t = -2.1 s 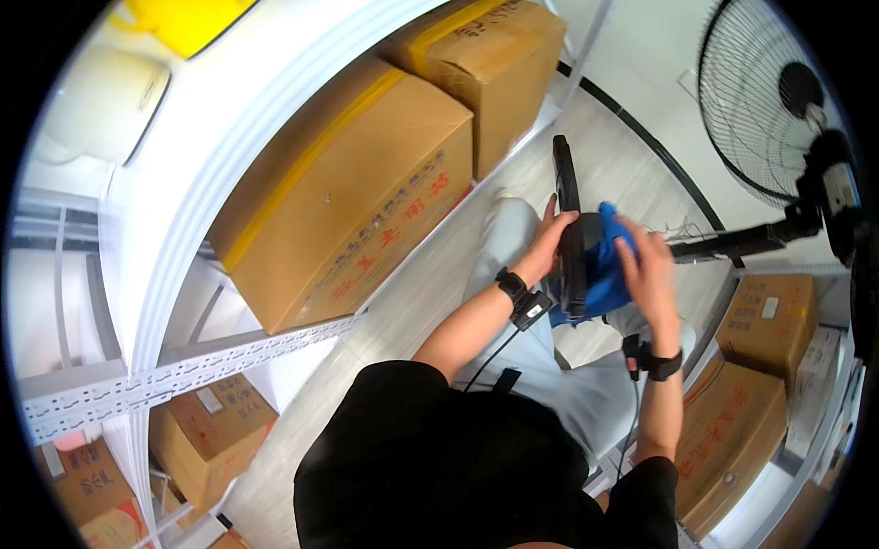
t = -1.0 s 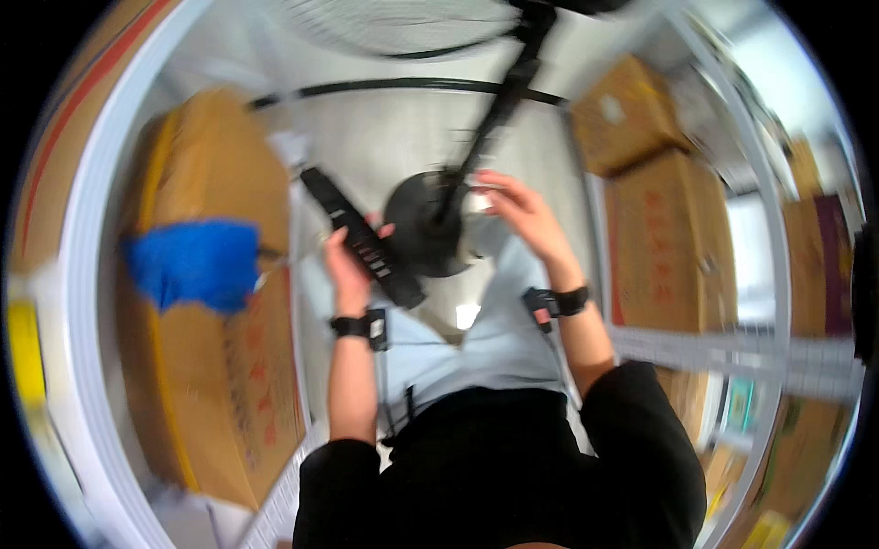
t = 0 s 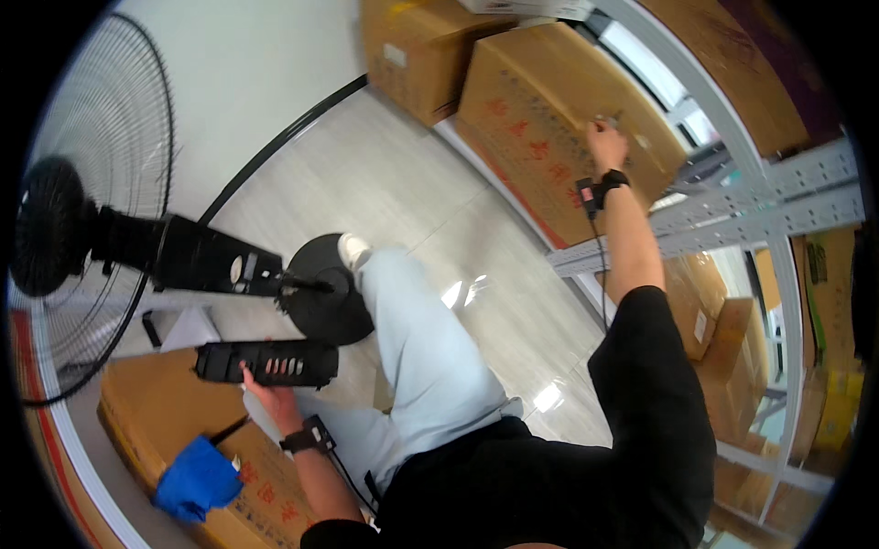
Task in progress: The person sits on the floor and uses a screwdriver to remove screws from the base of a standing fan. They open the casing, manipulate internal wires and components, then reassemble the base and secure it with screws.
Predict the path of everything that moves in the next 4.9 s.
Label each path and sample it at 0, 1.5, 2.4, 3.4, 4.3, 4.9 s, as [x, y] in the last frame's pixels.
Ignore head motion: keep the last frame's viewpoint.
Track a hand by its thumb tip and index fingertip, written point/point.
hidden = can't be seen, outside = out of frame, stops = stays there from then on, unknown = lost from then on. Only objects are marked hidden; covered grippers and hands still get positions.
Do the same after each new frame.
black plastic fan control cover: [268, 364] [247, 378] [256, 365] [254, 363] [271, 352] [257, 350]
gray-handled screwdriver: [603, 125] [273, 329] [287, 314] [226, 315] [204, 379] [229, 366]
round white timer with red wires: hidden hidden [294, 313] [265, 305] [248, 367] [248, 329]
left hand: [242, 365]/[253, 347] [239, 376]/[235, 368] [248, 362]/[251, 359] [248, 361]/[246, 358] [252, 345]/[261, 336] [252, 351]/[252, 343]
right hand: [592, 125]/[597, 124] [293, 314]/[296, 300] [310, 303]/[315, 293] [243, 295]/[251, 290] [222, 326]/[216, 333] [252, 329]/[249, 326]

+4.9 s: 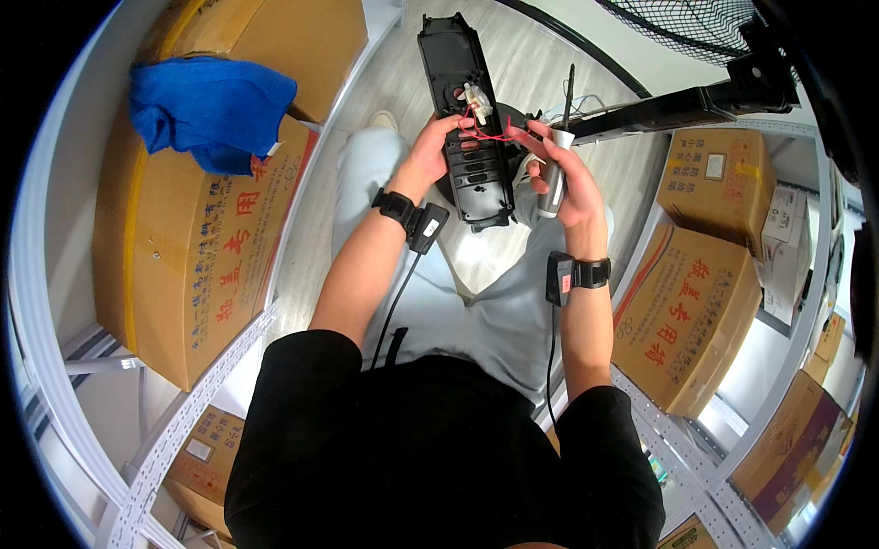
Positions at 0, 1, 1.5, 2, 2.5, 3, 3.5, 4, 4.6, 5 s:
black plastic fan control cover: [466, 124] [470, 113] [472, 114] [479, 117] [476, 119] [464, 117] [454, 112] [447, 108] [436, 117] [421, 113]
gray-handled screwdriver: [560, 148] [499, 106] [513, 100] [500, 99] [495, 103] [490, 113] [489, 106] [481, 101] [460, 99] [295, 188]
round white timer with red wires: [475, 102] [481, 102] [488, 104] [481, 96] [478, 96] [464, 100] [460, 97] [449, 93] [431, 94] [425, 97]
left hand: [464, 118]/[470, 114] [478, 130]/[475, 101] [478, 131]/[475, 103] [481, 132]/[476, 96] [478, 127]/[472, 95] [463, 106]/[459, 92] [456, 104]/[451, 91] [445, 101]/[441, 89] [433, 99]/[433, 91] [425, 120]/[422, 99]
right hand: [549, 139]/[528, 124] [478, 109]/[493, 122] [482, 114]/[497, 102] [480, 115]/[494, 83] [480, 114]/[492, 81] [471, 119]/[491, 83] [460, 117]/[482, 93] [450, 114]/[467, 89] [442, 116]/[458, 88] [328, 203]/[303, 166]

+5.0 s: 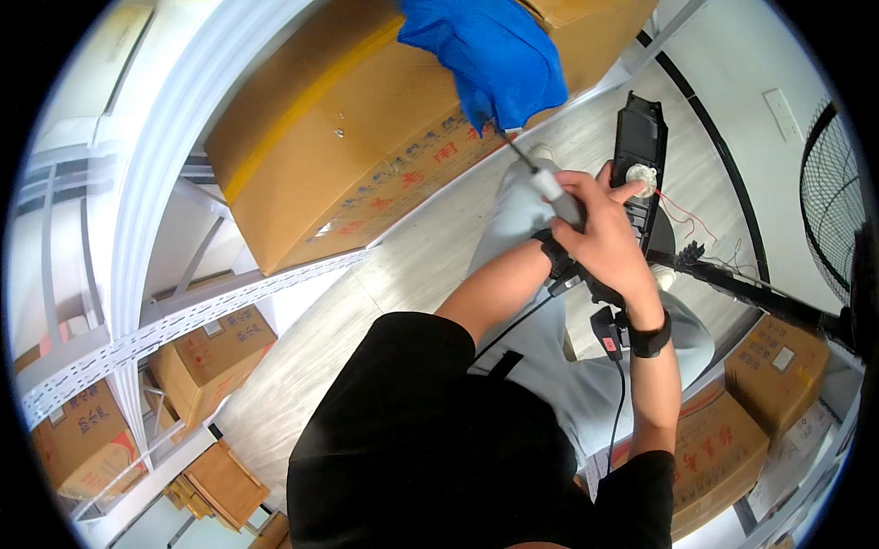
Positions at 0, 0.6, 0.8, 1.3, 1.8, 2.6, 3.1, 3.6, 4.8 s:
black plastic fan control cover: [633, 192] [649, 198] [649, 203] [642, 211] [643, 222] stops
gray-handled screwdriver: [547, 185] [398, 127] [415, 123] [688, 256] [673, 274] [669, 275] [671, 276] [671, 275] [695, 283]
round white timer with red wires: [640, 180] [657, 182] [659, 185] [652, 182] [656, 196] [657, 195] [659, 196] [659, 195] [664, 201]
left hand: [634, 200]/[639, 182] [658, 187]/[641, 161] [659, 190]/[626, 142] [652, 186]/[652, 161] [656, 200]/[659, 191] [653, 194]/[657, 199] [654, 195]/[657, 199] [654, 194]/[657, 198] [659, 217]/[665, 204]
right hand: [564, 219]/[566, 175] [414, 147]/[410, 120] [435, 147]/[432, 118] [679, 278]/[689, 255] [666, 294]/[676, 274] [664, 297]/[674, 276] [665, 297]/[674, 277] [664, 297]/[674, 278] [693, 311]/[707, 303]

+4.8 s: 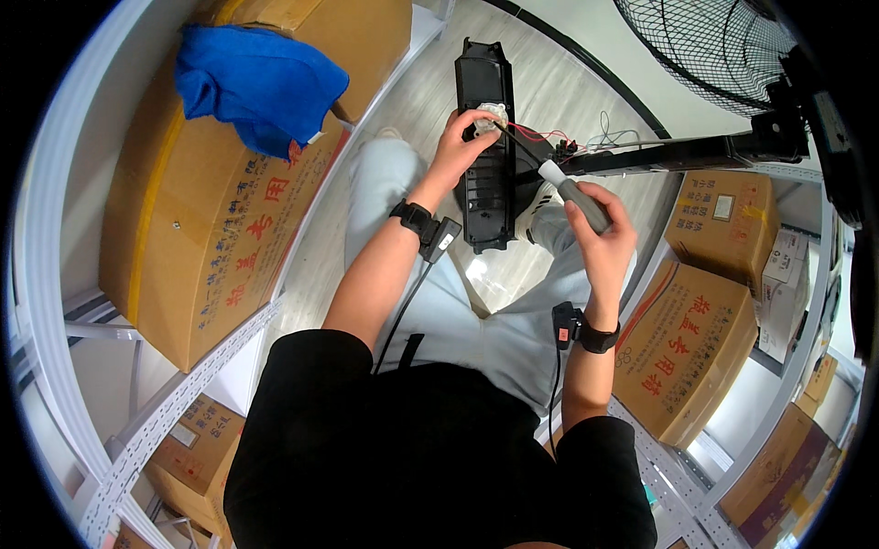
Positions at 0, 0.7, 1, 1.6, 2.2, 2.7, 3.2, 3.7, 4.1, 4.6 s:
gray-handled screwdriver: [556, 177] [547, 176] [546, 177] [543, 177] [541, 175] [542, 168] stops
right hand: [569, 205]/[581, 189] [563, 198]/[574, 181] [561, 199]/[572, 182] [561, 192]/[570, 176] [554, 192]/[577, 167] [566, 188]/[586, 168] [566, 183]/[585, 165] [558, 179]/[585, 160] [561, 170]/[595, 173] [555, 183]/[587, 162]

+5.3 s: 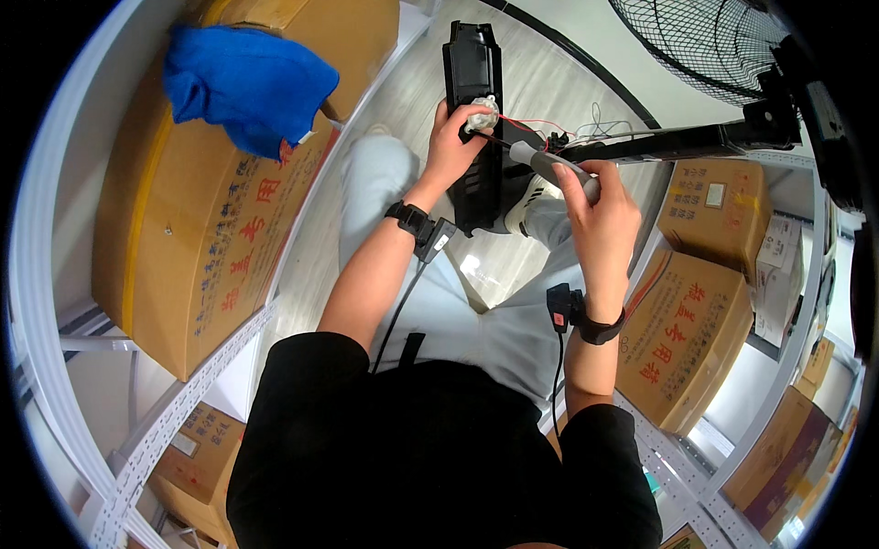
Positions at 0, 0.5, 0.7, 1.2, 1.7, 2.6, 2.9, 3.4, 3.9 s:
black plastic fan control cover: [474, 129] [475, 129] [477, 127] [474, 128] [476, 137] [458, 114] stops
gray-handled screwdriver: [533, 158] [537, 156] [533, 154] [531, 156] [528, 133] [204, 202] [206, 192] [218, 178] [216, 179]
round white timer with red wires: [482, 114] [483, 115] [484, 115] [481, 114] [476, 111] [461, 104] stops
small silver screw: hidden hidden hidden hidden hidden [157, 233] [158, 221] [163, 206] [157, 212]
left hand: [486, 134]/[487, 111] [486, 135]/[488, 112] [485, 136]/[488, 111] [486, 135]/[486, 111] [485, 124]/[473, 103] [474, 120]/[464, 101] stops
right hand: [563, 182]/[584, 167] [558, 179]/[580, 159] [554, 179]/[574, 154] [547, 179]/[567, 157] [571, 171]/[578, 153] [223, 201]/[221, 178] [227, 190]/[224, 169] [244, 178]/[241, 157] [240, 176]/[239, 155]

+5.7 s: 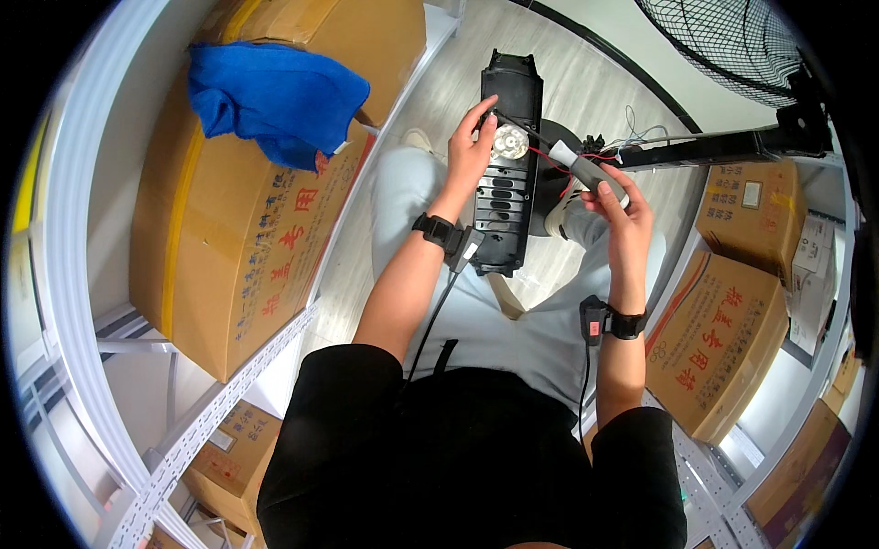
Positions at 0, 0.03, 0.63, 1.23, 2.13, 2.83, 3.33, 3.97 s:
black plastic fan control cover: [507, 163] [507, 163] [502, 162] [495, 167] [494, 158] [492, 138] [493, 159] [501, 164]
gray-handled screwdriver: [569, 159] [569, 159] [574, 156] [555, 159] [472, 161] [219, 239] [441, 158] [570, 183]
round white timer with red wires: [510, 141] [510, 141] [505, 139] [495, 142] [495, 130] [494, 126] [490, 129] [500, 140]
small silver screw: hidden hidden hidden hidden hidden [198, 248] [322, 144] hidden
left hand: [495, 118]/[495, 100] [496, 118]/[496, 101] [488, 117]/[491, 113] [476, 111]/[476, 105] [477, 110]/[458, 88] [493, 114]/[441, 86] [493, 116]/[461, 80] [501, 132]/[500, 121]
right hand: [602, 183]/[602, 165] [601, 183]/[602, 165] [610, 186]/[602, 169] [597, 193]/[577, 171] [520, 194]/[520, 161] [238, 242]/[226, 220] [490, 179]/[484, 147] [592, 210]/[594, 193]

